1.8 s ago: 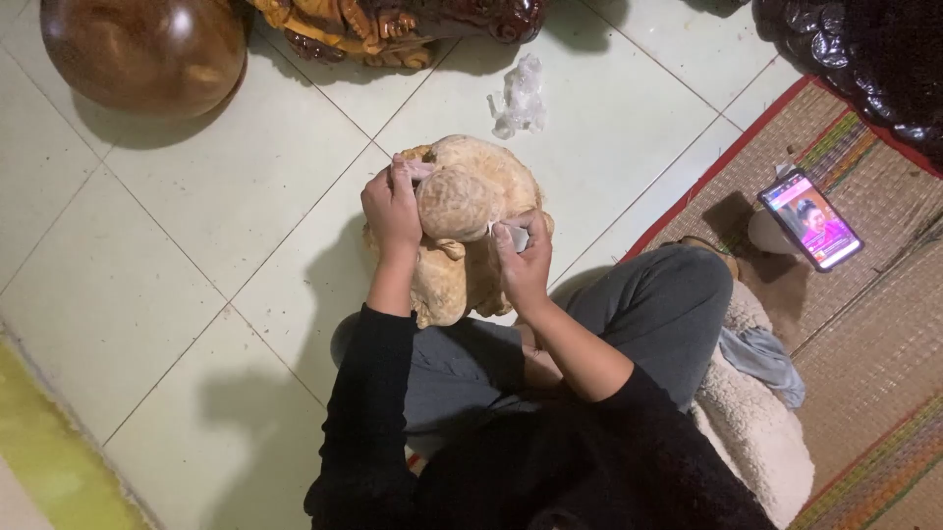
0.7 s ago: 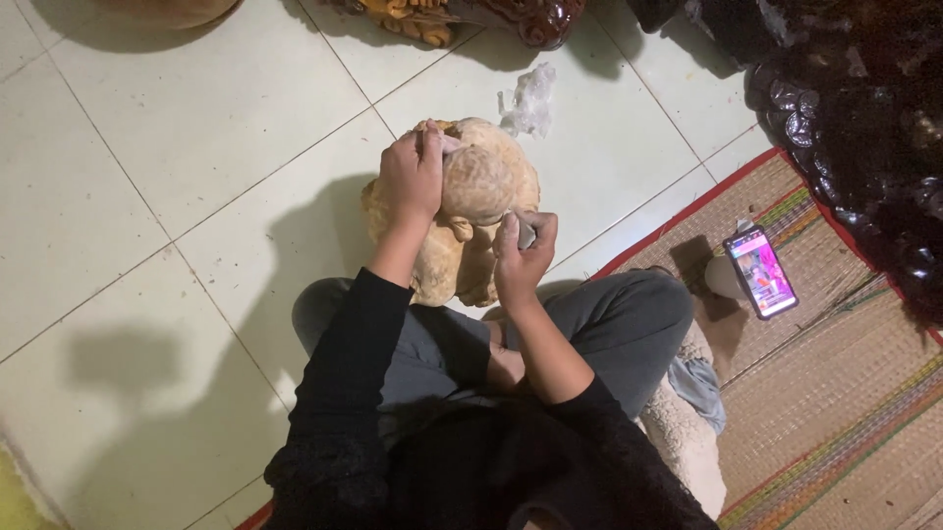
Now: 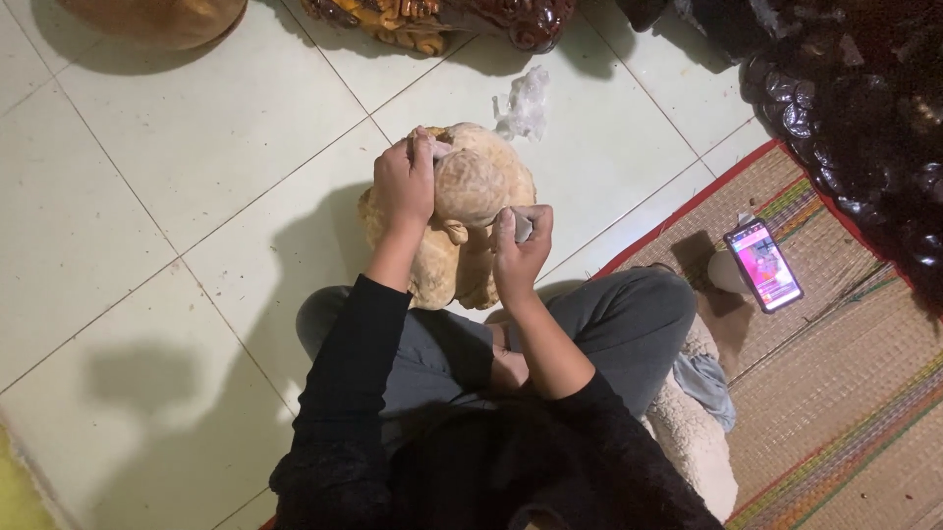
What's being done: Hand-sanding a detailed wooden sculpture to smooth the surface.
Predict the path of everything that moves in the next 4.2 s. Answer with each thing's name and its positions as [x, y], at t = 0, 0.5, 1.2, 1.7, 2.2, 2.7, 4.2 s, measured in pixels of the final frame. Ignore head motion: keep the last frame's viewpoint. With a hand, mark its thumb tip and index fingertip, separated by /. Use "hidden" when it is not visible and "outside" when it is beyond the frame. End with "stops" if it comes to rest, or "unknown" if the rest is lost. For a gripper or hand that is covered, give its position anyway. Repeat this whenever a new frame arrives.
folded gray sandpaper piece: [520, 227] [511, 246] [501, 236] [508, 235] [510, 223] [527, 294] [523, 278]
left hand: [426, 128]/[439, 154] [427, 128]/[442, 153] [431, 131]/[442, 160] [431, 130]/[440, 159] [433, 127]/[443, 165] [423, 207]/[433, 169] [448, 273]/[431, 236]
right hand: [515, 210]/[518, 213] [502, 237]/[507, 233] [491, 219]/[492, 226] [493, 215]/[494, 227] [493, 208]/[504, 223] [513, 289]/[522, 283] [513, 272]/[519, 263]

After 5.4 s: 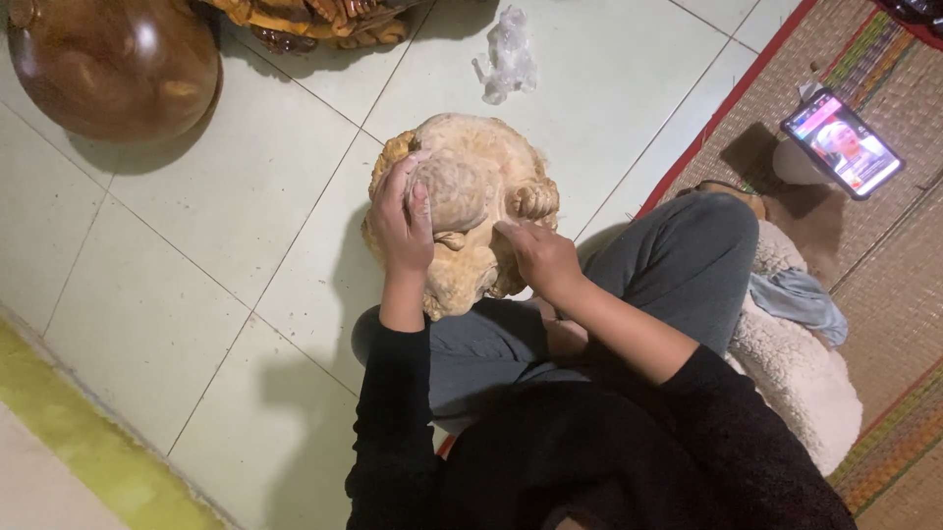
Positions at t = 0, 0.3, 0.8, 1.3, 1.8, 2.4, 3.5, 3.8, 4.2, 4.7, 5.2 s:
pale unfinished wooden sculpture: [461, 211] [461, 207] [464, 209] [465, 209] [468, 208] [461, 212] [483, 206] [481, 204] [473, 201] stops
folded gray sandpaper piece: [508, 230] [505, 230] [499, 222] [504, 231] [500, 224] [497, 234] [494, 233] [476, 226] [474, 222] [474, 230] [479, 220]
left hand: [417, 187]/[424, 157] [415, 191]/[425, 158] [417, 193]/[425, 159] [417, 192]/[423, 159] [416, 189]/[422, 158] [415, 190]/[418, 159] [447, 189]/[431, 152] [425, 181]/[434, 154] stops
right hand: [511, 233]/[494, 223] [512, 231]/[493, 221] [503, 226]/[488, 212] [508, 235]/[493, 222] [506, 228]/[489, 215] [504, 237]/[488, 224] [487, 226]/[487, 218] [472, 230]/[471, 222] [471, 226]/[473, 220] [471, 232]/[474, 230] [477, 222]/[481, 217]

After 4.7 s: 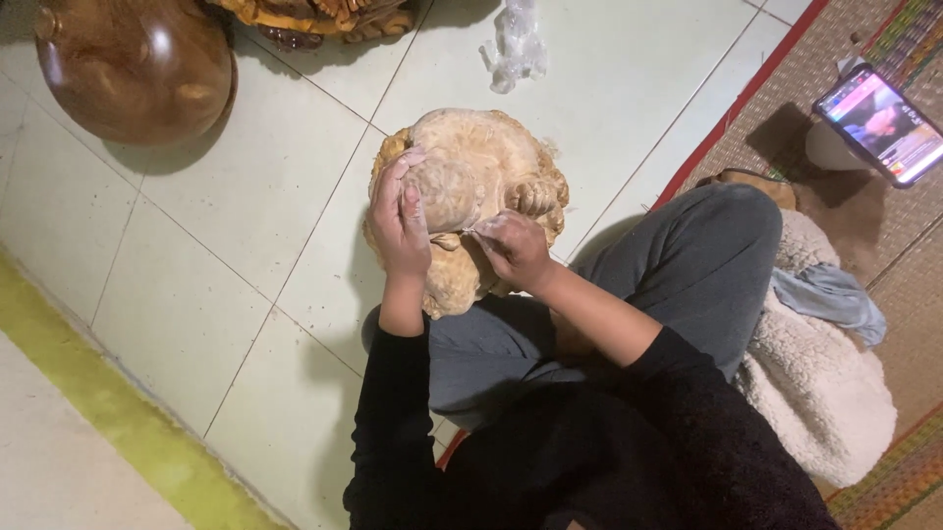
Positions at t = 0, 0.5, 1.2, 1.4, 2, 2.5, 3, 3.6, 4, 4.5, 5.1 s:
pale unfinished wooden sculpture: [466, 206] [465, 207] [465, 212] [466, 212] [467, 213] [471, 212] [468, 214] [463, 214] [451, 218] stops
folded gray sandpaper piece: [479, 231] [483, 221] [484, 220] [486, 228] [483, 229] [488, 230] [498, 223] [501, 229] [501, 216] [500, 227] [503, 225]
right hand: [476, 233]/[479, 231] [482, 223]/[485, 218] [482, 220]/[486, 217] [481, 229]/[485, 227] [479, 231]/[482, 229] [479, 229]/[483, 227] [488, 224]/[488, 220] [485, 221]/[487, 214] [485, 209]/[489, 204] [485, 222]/[488, 215] [490, 217]/[493, 210]

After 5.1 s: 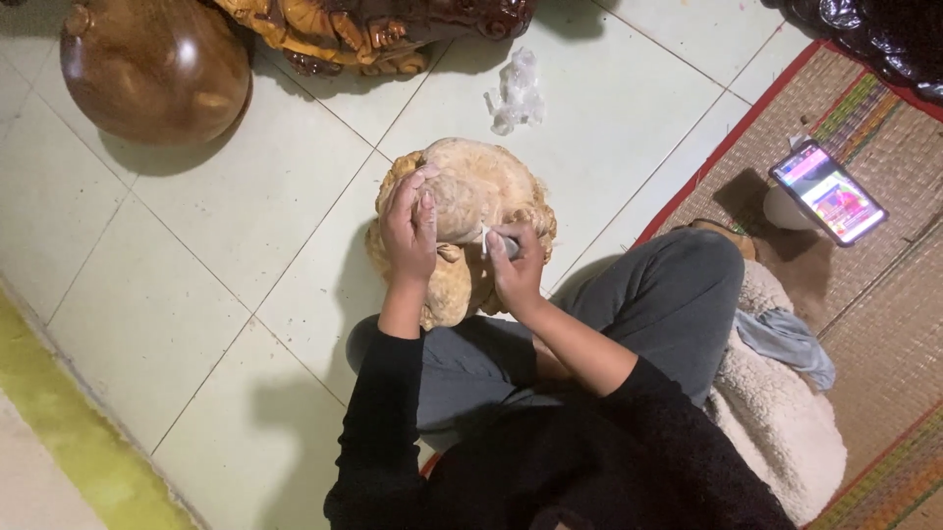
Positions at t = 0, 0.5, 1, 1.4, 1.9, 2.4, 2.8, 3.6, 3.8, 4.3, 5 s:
pale unfinished wooden sculpture: [460, 228] [459, 229] [461, 230] [475, 229] [490, 235] [488, 226] [455, 231] [431, 245] [429, 245] [439, 238] [437, 243]
folded gray sandpaper piece: [501, 244] [499, 239] [503, 237] [495, 237] [499, 232] [502, 234] [499, 235] [461, 221] [485, 218] [481, 181] [449, 162]
left hand: [426, 195]/[435, 175] [426, 195]/[436, 174] [426, 195]/[437, 173] [427, 191]/[433, 167] [435, 191]/[446, 172] [432, 185]/[444, 167] [429, 193]/[433, 168] [398, 192]/[419, 180] [393, 191]/[412, 182] stops
right hand: [490, 236]/[493, 231] [491, 229]/[495, 225] [492, 226]/[494, 223] [484, 232]/[488, 226] [493, 219]/[496, 215] [493, 227]/[496, 220] [488, 226]/[490, 223] [451, 218]/[451, 214] [466, 220]/[473, 216] [465, 192]/[468, 189] [437, 174]/[440, 171]

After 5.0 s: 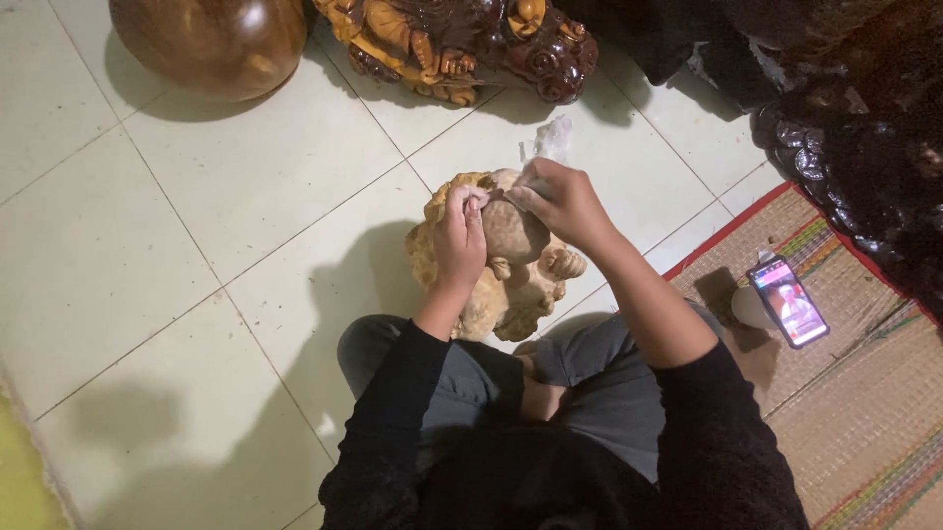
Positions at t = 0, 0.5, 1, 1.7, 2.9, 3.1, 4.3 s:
pale unfinished wooden sculpture: [494, 255] [499, 255] [504, 248] [514, 253] [511, 236] stops
folded gray sandpaper piece: [530, 188] [589, 247] [566, 287] [506, 276] [480, 296] [490, 329] [491, 335]
left hand: [473, 199]/[483, 197] [510, 263]/[518, 235] [515, 270]/[498, 216] [491, 215]/[502, 191] [526, 183]/[534, 181] [519, 181]/[529, 181] [521, 188]/[525, 182]
right hand: [516, 194]/[519, 193] [573, 239]/[576, 237] [550, 278]/[556, 272] [504, 277]/[506, 274] [480, 300]/[484, 291] [487, 325]/[492, 324] [488, 331]/[495, 331]

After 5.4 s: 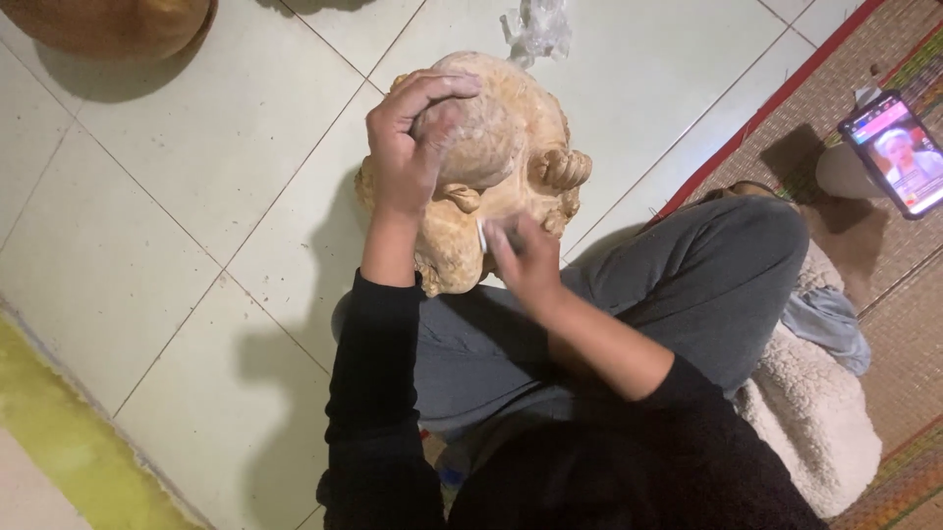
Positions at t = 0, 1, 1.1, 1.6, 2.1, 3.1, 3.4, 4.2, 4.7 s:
pale unfinished wooden sculpture: [471, 172] [447, 167] [448, 167] [449, 165] [445, 166] [433, 163] stops
folded gray sandpaper piece: [491, 236] [552, 213] [545, 208] [532, 224] [539, 224] [529, 213] [551, 189] [541, 178] [532, 173]
left hand: [465, 112]/[475, 91] [420, 105]/[377, 67] [424, 105]/[379, 66] [421, 108]/[368, 71] [419, 84]/[388, 83] [417, 71]/[394, 76] [419, 83]/[389, 81] [409, 84]/[389, 88] [409, 85]/[382, 89]
right hand: [488, 229]/[496, 238] [545, 210]/[550, 203] [541, 207]/[544, 200] [531, 221]/[529, 220] [535, 219]/[537, 214] [522, 199]/[532, 217] [538, 191]/[535, 184] [528, 178]/[527, 179] [525, 168]/[525, 172]

